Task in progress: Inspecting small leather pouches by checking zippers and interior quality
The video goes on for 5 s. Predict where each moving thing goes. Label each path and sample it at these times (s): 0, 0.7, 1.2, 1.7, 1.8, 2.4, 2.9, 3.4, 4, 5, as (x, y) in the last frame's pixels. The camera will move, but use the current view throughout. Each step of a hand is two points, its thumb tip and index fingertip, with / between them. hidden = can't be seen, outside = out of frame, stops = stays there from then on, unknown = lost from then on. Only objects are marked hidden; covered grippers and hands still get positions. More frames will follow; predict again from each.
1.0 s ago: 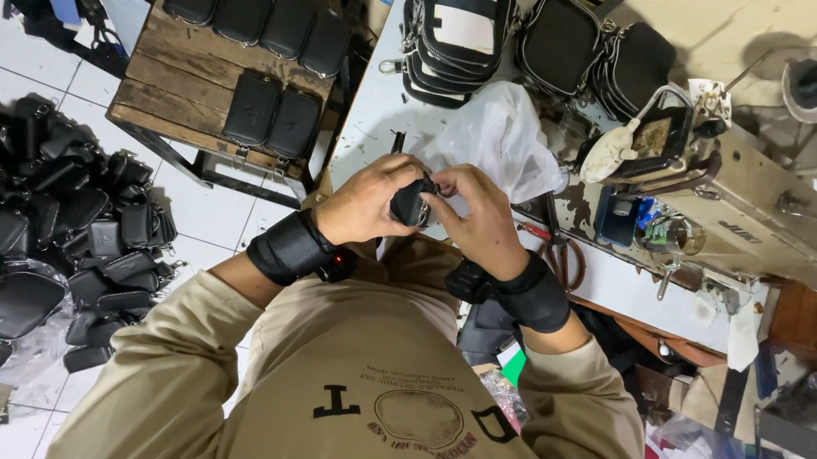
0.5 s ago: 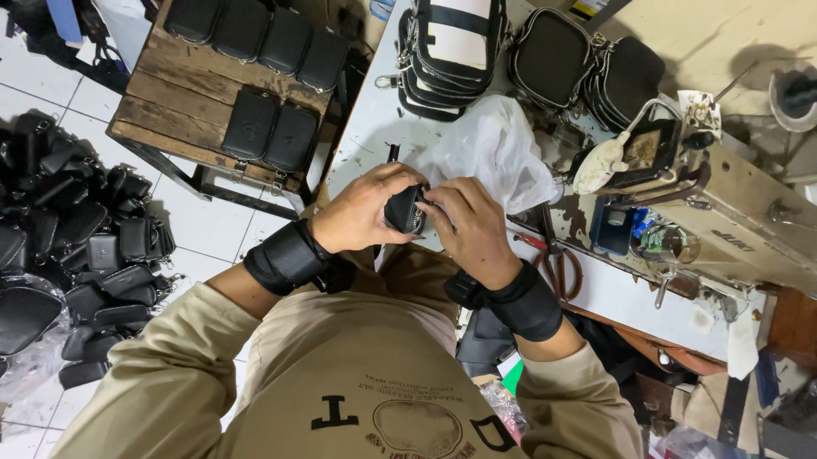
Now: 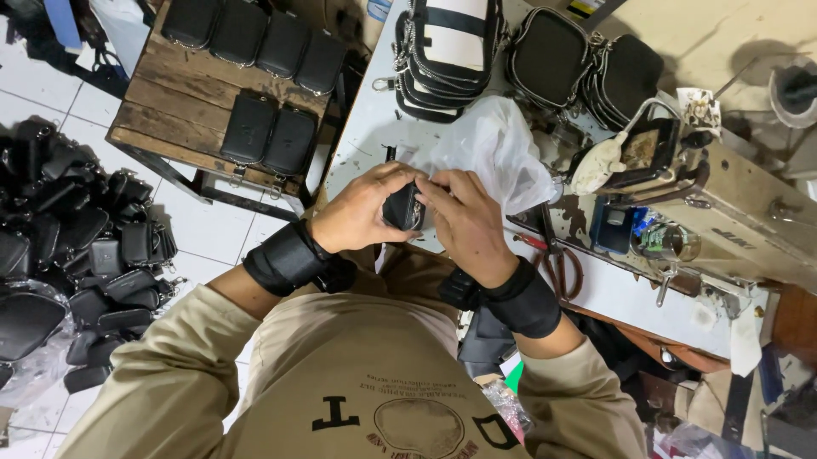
small black leather zip pouch: (403, 208) (406, 203) (403, 202) (399, 200) (399, 205) (411, 184) (404, 181) (407, 210) stops
left hand: (417, 238)/(422, 179) (417, 232)/(424, 172) (420, 233)/(421, 169) (417, 228)/(416, 167) (418, 230)/(422, 172) (415, 224)/(404, 137) (424, 224)/(429, 156) (406, 242)/(424, 183) stops
right hand: (433, 197)/(421, 181) (434, 194)/(423, 183) (437, 201)/(420, 180) (428, 201)/(415, 179) (393, 227)/(407, 179) (429, 191)/(436, 157) (437, 181)/(442, 151) (421, 181)/(434, 167) (425, 183)/(427, 181) (420, 199)/(423, 182)

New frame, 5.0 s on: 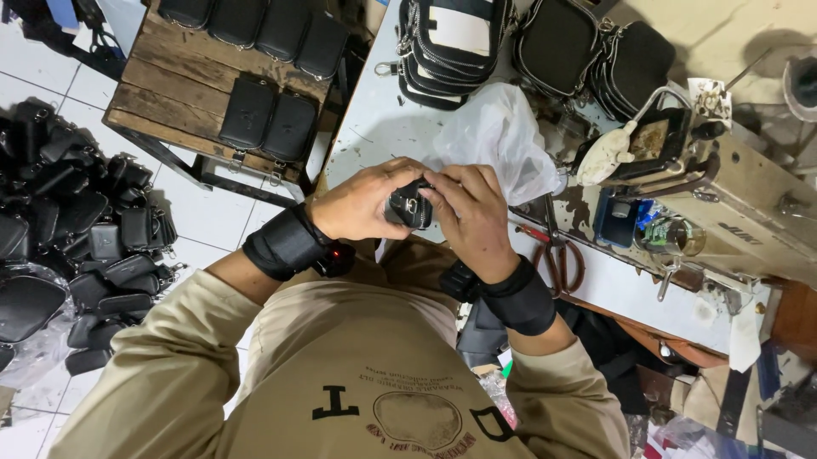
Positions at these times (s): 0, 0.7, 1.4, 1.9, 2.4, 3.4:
small black leather zip pouch: (408, 205) (409, 201) (411, 198) (412, 196) (411, 190) (414, 181)
left hand: (415, 231)/(431, 177) (414, 230)/(428, 173) (415, 228)/(431, 168) (415, 225)/(430, 164) (413, 219)/(425, 158) (432, 168)/(420, 129)
right hand: (425, 190)/(428, 174) (425, 188)/(426, 177) (439, 186)/(428, 170) (444, 192)/(436, 170) (458, 187)/(441, 163) (420, 213)/(436, 153)

